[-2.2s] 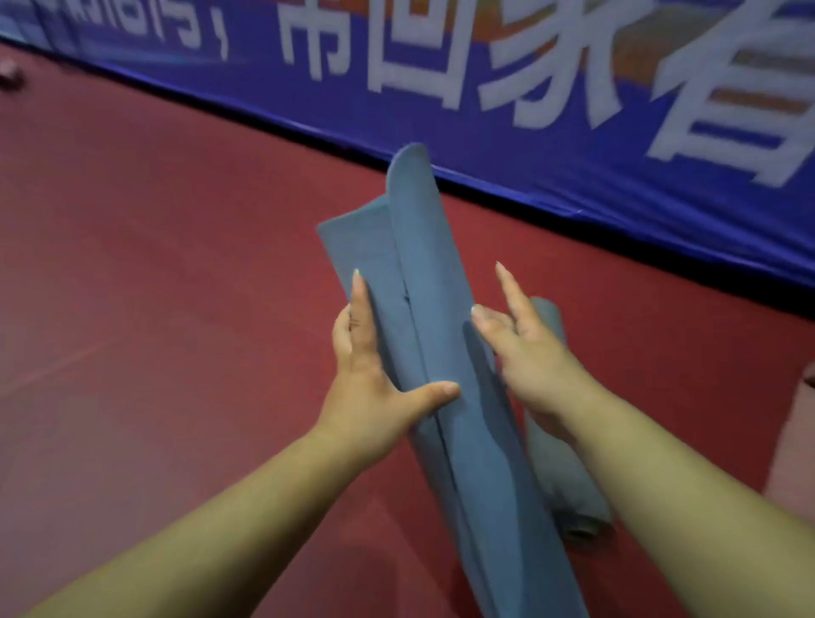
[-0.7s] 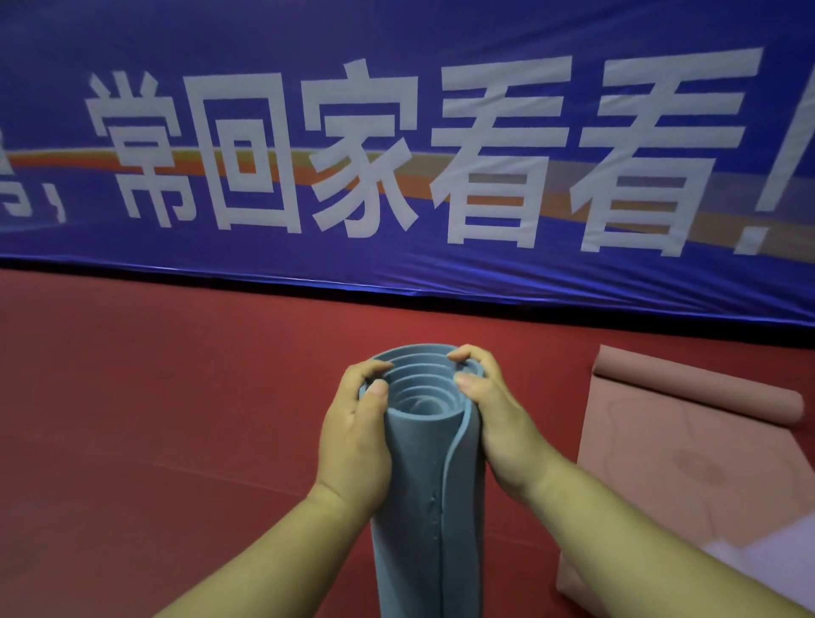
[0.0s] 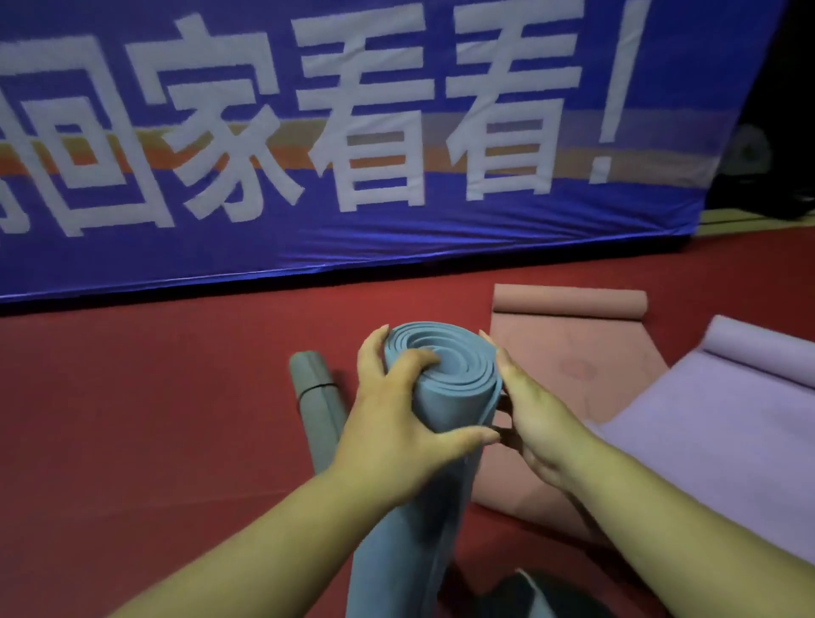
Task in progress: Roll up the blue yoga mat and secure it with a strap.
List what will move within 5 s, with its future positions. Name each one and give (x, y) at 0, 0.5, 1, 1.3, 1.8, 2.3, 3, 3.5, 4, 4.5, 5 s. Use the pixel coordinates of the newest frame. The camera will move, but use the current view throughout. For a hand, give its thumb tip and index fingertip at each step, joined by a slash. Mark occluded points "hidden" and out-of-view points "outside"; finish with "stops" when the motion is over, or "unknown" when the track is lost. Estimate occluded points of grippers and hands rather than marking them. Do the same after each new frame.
blue yoga mat: (414, 510) outside outside outside outside (537, 504) (318, 501) (324, 495) (341, 477) (333, 451) (306, 421)
black elastic strap: hidden hidden outside outside outside (661, 404) (303, 350) (305, 349) (331, 339) (337, 330) (295, 322)
left hand: (496, 450)/(449, 364) outside outside outside outside (595, 449)/(543, 369) (270, 365)/(282, 320) (281, 362)/(273, 333) (352, 458)/(301, 318) (321, 389)/(273, 306) (290, 362)/(240, 296)
right hand: (493, 347)/(470, 332) outside outside outside outside (640, 386)/(652, 355) (346, 350)/(340, 312) (346, 360)/(347, 309) (379, 327)/(388, 292) (385, 315)/(402, 296) (340, 303)/(347, 297)

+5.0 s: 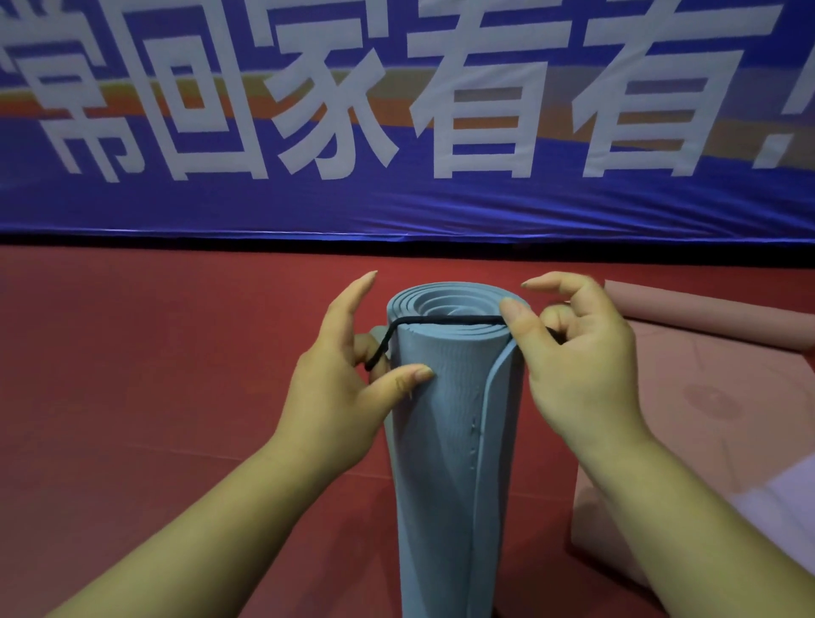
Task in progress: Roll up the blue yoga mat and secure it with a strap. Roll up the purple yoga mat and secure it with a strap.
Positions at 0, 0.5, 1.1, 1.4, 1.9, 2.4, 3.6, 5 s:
blue yoga mat: (451, 465) (446, 470) (415, 456) (396, 436) (392, 447) (368, 438) (359, 496) hidden
black elastic strap: (452, 320) (440, 323) (409, 391) (387, 379) (393, 435) (372, 449) (356, 450) hidden
purple yoga mat: (783, 516) (783, 516) (783, 516) (783, 516) (783, 516) (783, 516) (783, 516) outside
left hand: (426, 370)/(375, 270) (441, 424)/(378, 287) (399, 430)/(324, 318) (387, 406)/(314, 332) (382, 460)/(325, 405) (380, 459)/(319, 405) (492, 476)/(465, 430) outside
right hand: (511, 298)/(527, 292) (504, 320)/(523, 286) (467, 346)/(467, 327) (440, 351)/(442, 329) (441, 414)/(439, 393) (417, 418)/(415, 393) (578, 509)/(569, 477) outside

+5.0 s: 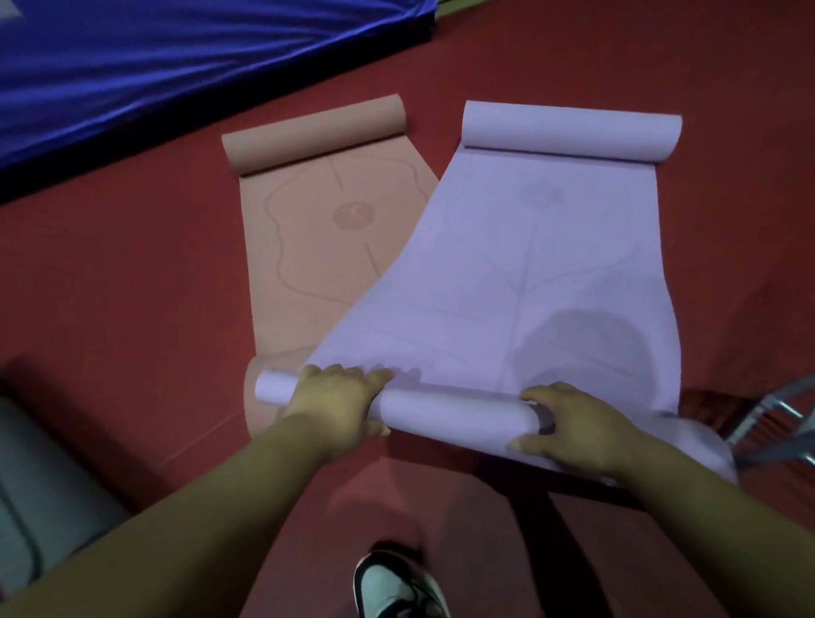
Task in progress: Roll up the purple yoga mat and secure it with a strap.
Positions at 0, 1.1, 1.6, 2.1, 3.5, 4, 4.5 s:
purple yoga mat: (522, 287) (464, 355) (469, 367) (470, 367) (475, 362) (478, 360) (451, 378)
left hand: (389, 423)/(391, 364) (381, 480)/(399, 444) (384, 500)/(403, 456) (408, 470)/(429, 434) (402, 476)/(429, 452) (419, 452)/(445, 434) (382, 470)/(404, 456)
right hand: (512, 445)/(516, 399) (477, 498)/(494, 483) (473, 517)/(488, 504) (492, 509)/(503, 501) (502, 488)/(510, 463) (499, 504)/(511, 468) (471, 511)/(468, 475)

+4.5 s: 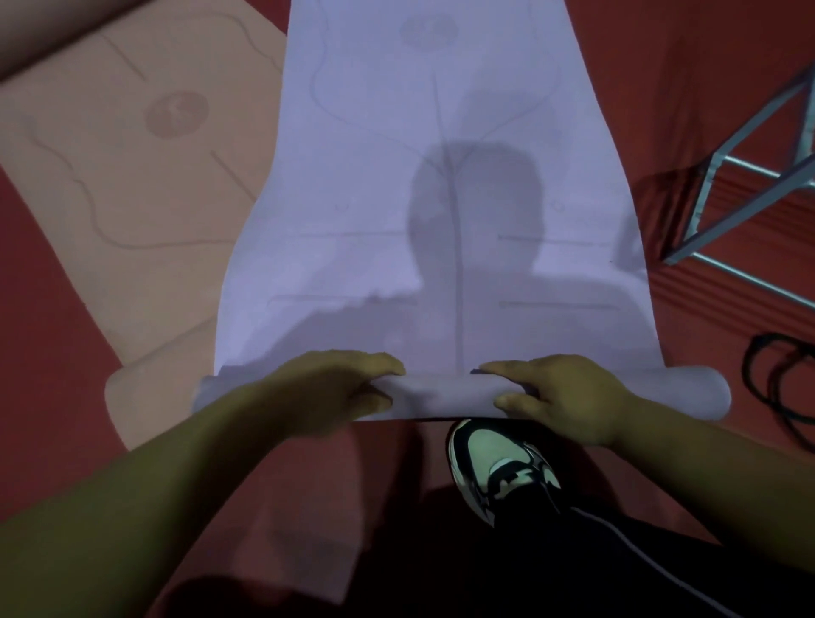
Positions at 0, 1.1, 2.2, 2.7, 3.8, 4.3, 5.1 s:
purple yoga mat: (446, 242) (460, 263) (459, 252) (458, 283) (456, 269) (453, 263) (454, 256)
left hand: (385, 400)/(402, 371) (406, 433)/(427, 391) (401, 421)/(421, 373) (396, 451)/(427, 410) (399, 439)/(420, 395) (397, 426)/(413, 391) (403, 418)/(417, 364)
right hand: (500, 392)/(479, 357) (516, 432)/(499, 384) (510, 408)/(491, 365) (508, 466)/(490, 409) (504, 442)/(482, 388) (501, 442)/(482, 383) (496, 424)/(483, 370)

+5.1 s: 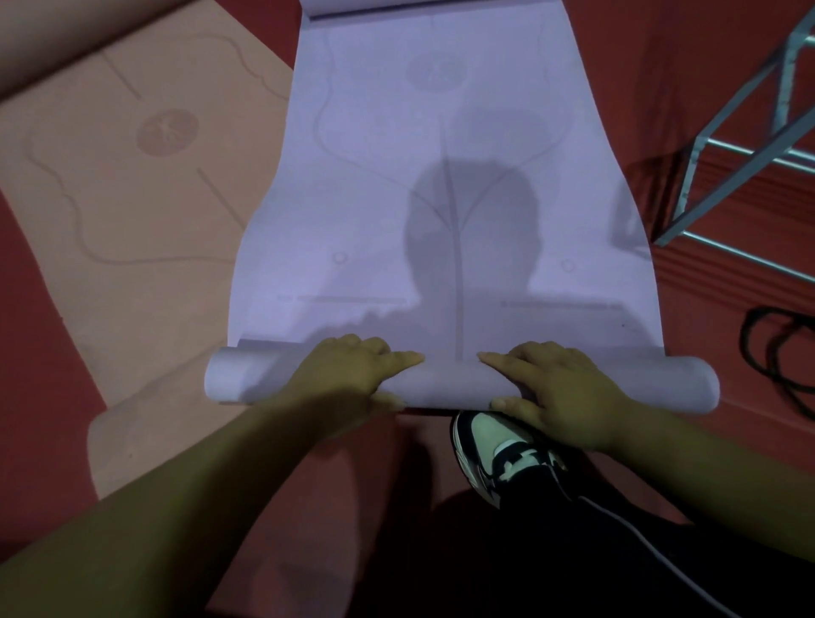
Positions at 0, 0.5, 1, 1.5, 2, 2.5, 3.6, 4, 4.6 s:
purple yoga mat: (448, 240) (450, 237) (458, 251) (459, 254) (460, 249) (460, 244) (460, 230) (462, 228) (461, 223)
left hand: (405, 400)/(417, 350) (412, 405)/(419, 347) (418, 413)/(437, 363) (421, 424)/(431, 374) (416, 412)/(426, 360) (417, 400)/(428, 349) (413, 382)/(427, 333) (413, 389)/(416, 336) (420, 381)/(420, 323)
right hand: (498, 402)/(483, 352) (499, 385)/(479, 342) (514, 417)/(494, 366) (512, 413)/(489, 365) (506, 412)/(486, 358) (499, 406)/(485, 353) (496, 392)/(490, 338) (494, 376)/(485, 327) (500, 366)/(494, 316)

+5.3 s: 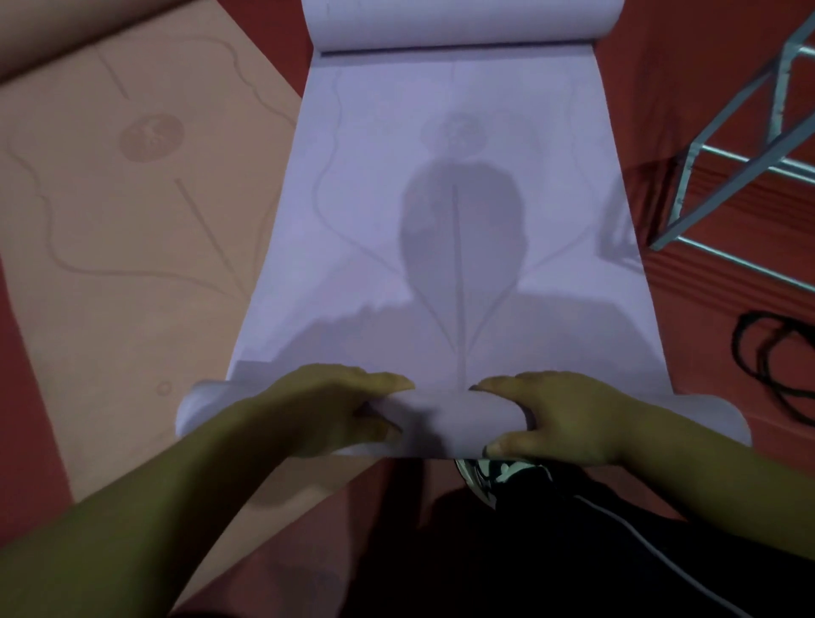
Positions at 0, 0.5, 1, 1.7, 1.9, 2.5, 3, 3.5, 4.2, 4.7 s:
purple yoga mat: (456, 261) (457, 269) (458, 264) (457, 254) (456, 250) (456, 246) (455, 240) (456, 234) (456, 226) (456, 219)
left hand: (394, 434)/(413, 374) (398, 436)/(412, 378) (402, 430)/(411, 376) (410, 416)/(405, 364) (409, 413)/(410, 351) (414, 398)/(416, 341) (411, 391)/(412, 335) (411, 394)/(407, 343) (418, 365)/(413, 311) (423, 363)/(417, 306)
right hand: (491, 448)/(473, 386) (487, 453)/(474, 393) (480, 444)/(469, 381) (477, 432)/(468, 365) (476, 424)/(469, 362) (477, 412)/(475, 353) (479, 397)/(488, 347) (479, 388)/(493, 340) (489, 374)/(500, 326) (492, 352)/(496, 308)

